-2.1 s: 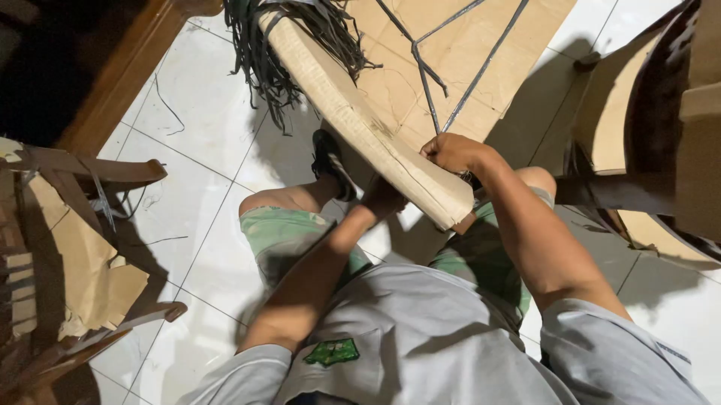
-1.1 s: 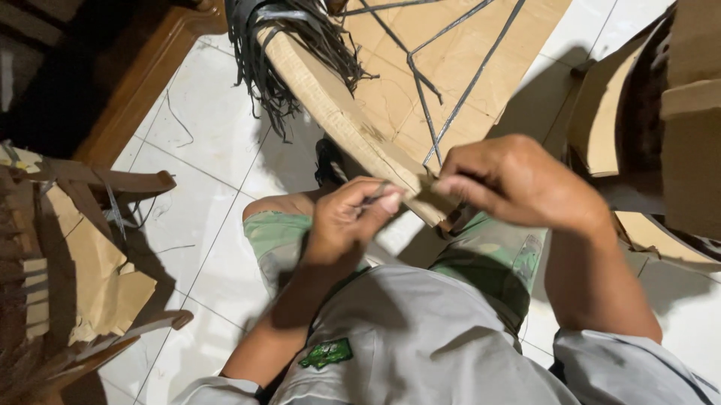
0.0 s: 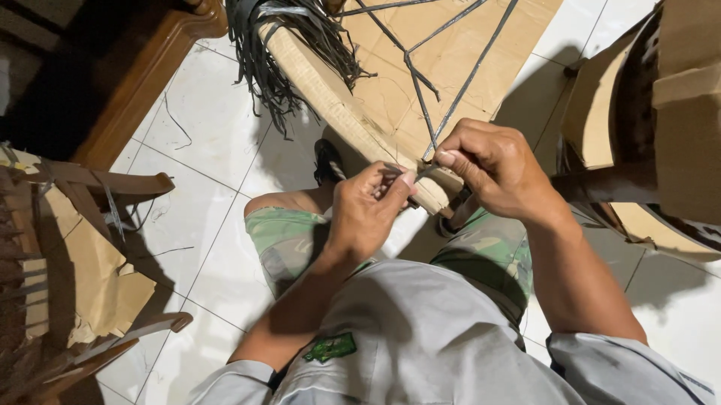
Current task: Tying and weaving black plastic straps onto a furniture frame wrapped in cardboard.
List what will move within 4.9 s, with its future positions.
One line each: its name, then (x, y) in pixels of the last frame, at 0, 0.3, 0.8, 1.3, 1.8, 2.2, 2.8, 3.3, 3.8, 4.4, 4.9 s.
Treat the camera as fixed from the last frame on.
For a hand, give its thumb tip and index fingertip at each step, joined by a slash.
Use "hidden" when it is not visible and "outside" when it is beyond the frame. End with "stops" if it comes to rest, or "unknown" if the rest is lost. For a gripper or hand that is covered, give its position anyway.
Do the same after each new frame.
short black plastic strap: (424, 169) (418, 166) (413, 165) (401, 167) (413, 168) (411, 153) (413, 156) (416, 161) (419, 172) (416, 169) (416, 174)
left hand: (409, 179)/(412, 179) (403, 171)/(409, 177) (402, 159)/(407, 168) (396, 145)/(400, 151) (398, 175)/(394, 173) (420, 160)/(408, 169) (404, 174)/(405, 177) (400, 177)/(402, 180) (409, 197)/(397, 200) (419, 187)/(405, 190) (403, 205)/(399, 211)
right hand: (441, 158)/(439, 164) (438, 147)/(428, 126) (417, 176)/(419, 151) (404, 173)/(410, 173) (422, 171)/(433, 183) (418, 161)/(429, 161) (419, 160)/(431, 156) (421, 158)/(432, 157) (427, 156)/(436, 157) stops

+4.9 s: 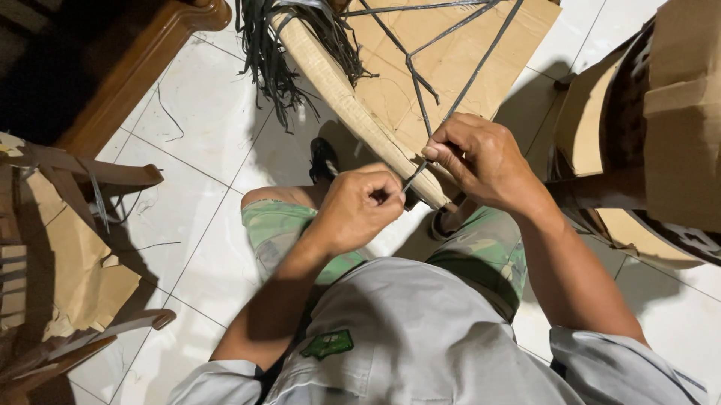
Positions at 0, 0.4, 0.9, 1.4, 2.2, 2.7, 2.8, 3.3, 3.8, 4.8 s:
short black plastic strap: (416, 173) (420, 168) (430, 162) (448, 156) (433, 149) (418, 152) (417, 152) (419, 156) (420, 160) (428, 154)
left hand: (401, 203)/(397, 209) (393, 181)/(394, 196) (409, 195)/(403, 198) (424, 162)/(429, 168) (432, 161)/(434, 161) (420, 153)/(421, 149) (420, 151)/(421, 147) (419, 174)/(409, 136) (413, 169)/(412, 142) (419, 168)/(416, 160)
right hand: (429, 150)/(436, 154) (442, 138)/(448, 147) (463, 129)/(462, 144) (478, 138)/(476, 157) (439, 157)/(431, 161) (426, 169)/(431, 159) (425, 164)/(428, 148) (427, 158)/(425, 150) (431, 164)/(431, 161) (428, 167)/(428, 165)

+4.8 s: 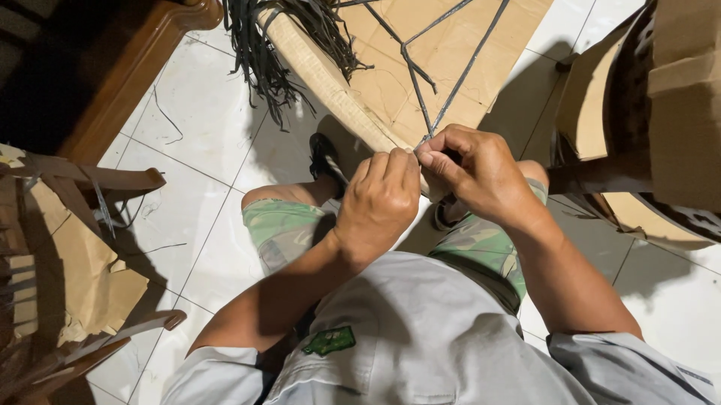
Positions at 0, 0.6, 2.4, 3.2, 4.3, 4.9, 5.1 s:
short black plastic strap: hidden hidden hidden (402, 9) (382, 114) (404, 134) (408, 114)
left hand: (413, 163)/(409, 156) (413, 176)/(409, 170) outside (292, 16)/(294, 41) (364, 142)/(372, 142) (346, 157)/(349, 165) (330, 160)/(327, 174)
right hand: (423, 161)/(423, 159) (431, 161)/(436, 160) (479, 140)/(473, 134) outside/(519, 26) (414, 138)/(415, 140) (415, 131)/(421, 138) (417, 98)/(426, 108)

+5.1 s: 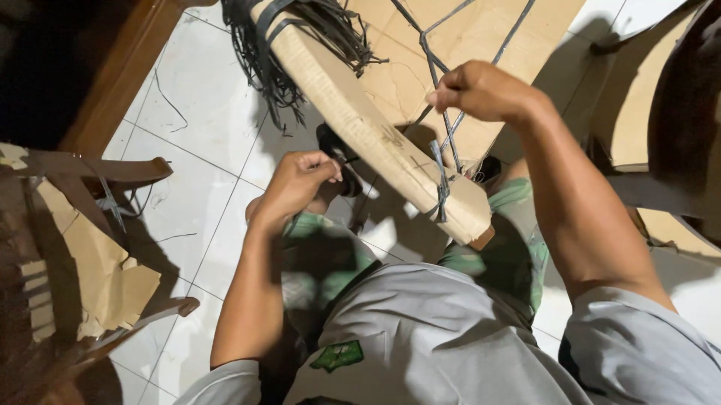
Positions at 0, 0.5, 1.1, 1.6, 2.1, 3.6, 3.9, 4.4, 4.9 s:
short black plastic strap: (419, 118) (325, 165) (335, 97) (341, 108) (333, 106) (367, 97) (348, 100) (418, 136) (370, 121)
left hand: (335, 167)/(333, 182) (326, 141)/(348, 135) (322, 127)/(339, 125) (326, 134)/(344, 135) (331, 142)/(338, 133) (364, 126)/(369, 115) (351, 139)/(353, 123) (339, 148)/(340, 129) (362, 146)/(370, 121)
right hand: (430, 100)/(439, 109) (406, 107)/(419, 113) (446, 102)/(445, 117) (412, 129)/(417, 147) (425, 93)/(412, 103) (463, 50)/(453, 51) (449, 145)/(432, 122) (461, 124)/(457, 132) (398, 120)/(410, 118)

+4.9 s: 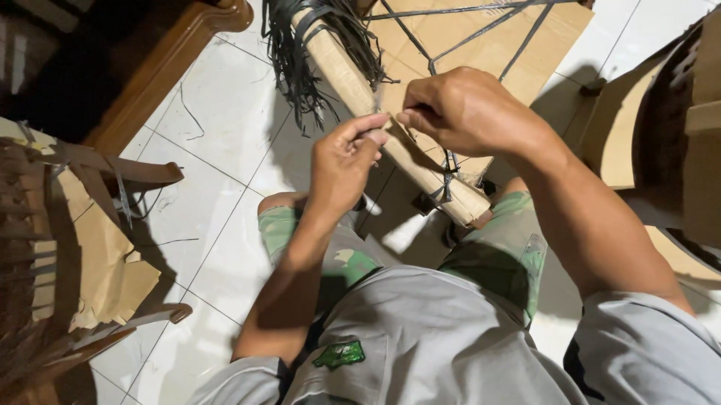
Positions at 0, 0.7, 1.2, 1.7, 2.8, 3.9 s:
short black plastic strap: (385, 118) (385, 112) (378, 109) (374, 108) (384, 121) (381, 119)
left hand: (377, 140)/(385, 119) (391, 123)/(390, 120) (369, 108)/(368, 111) (366, 103)/(369, 107) (390, 130)/(379, 127) (362, 133)/(362, 138)
right hand: (410, 118)/(421, 118) (394, 107)/(395, 111) (394, 107)/(396, 105) (385, 116)/(384, 103) (390, 118)/(398, 119) (395, 104)/(408, 107)

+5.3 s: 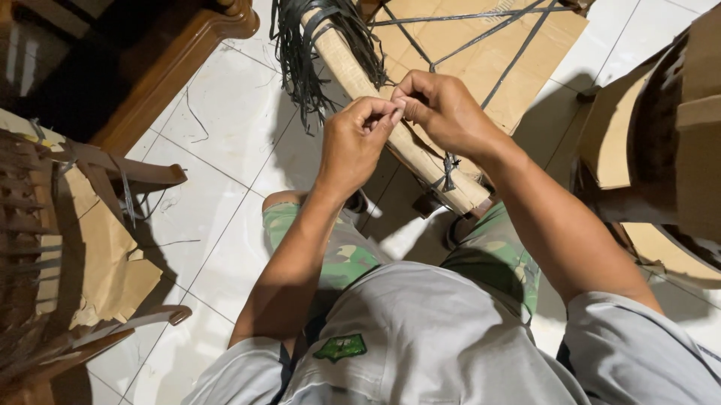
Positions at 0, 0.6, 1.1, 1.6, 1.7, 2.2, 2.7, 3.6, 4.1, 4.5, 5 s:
short black plastic strap: (394, 109) (391, 110) (384, 102) (377, 102) (377, 108) (390, 105) (392, 107) (390, 105) stops
left hand: (397, 115)/(395, 117) (386, 107)/(384, 109) (387, 122)/(358, 88) (381, 124)/(355, 94) (379, 127)/(358, 95) (383, 115)/(374, 89) (381, 115)/(374, 96) (381, 118)/(383, 102) (380, 115)/(381, 102) (383, 113)/(380, 103) (382, 117)/(382, 108)

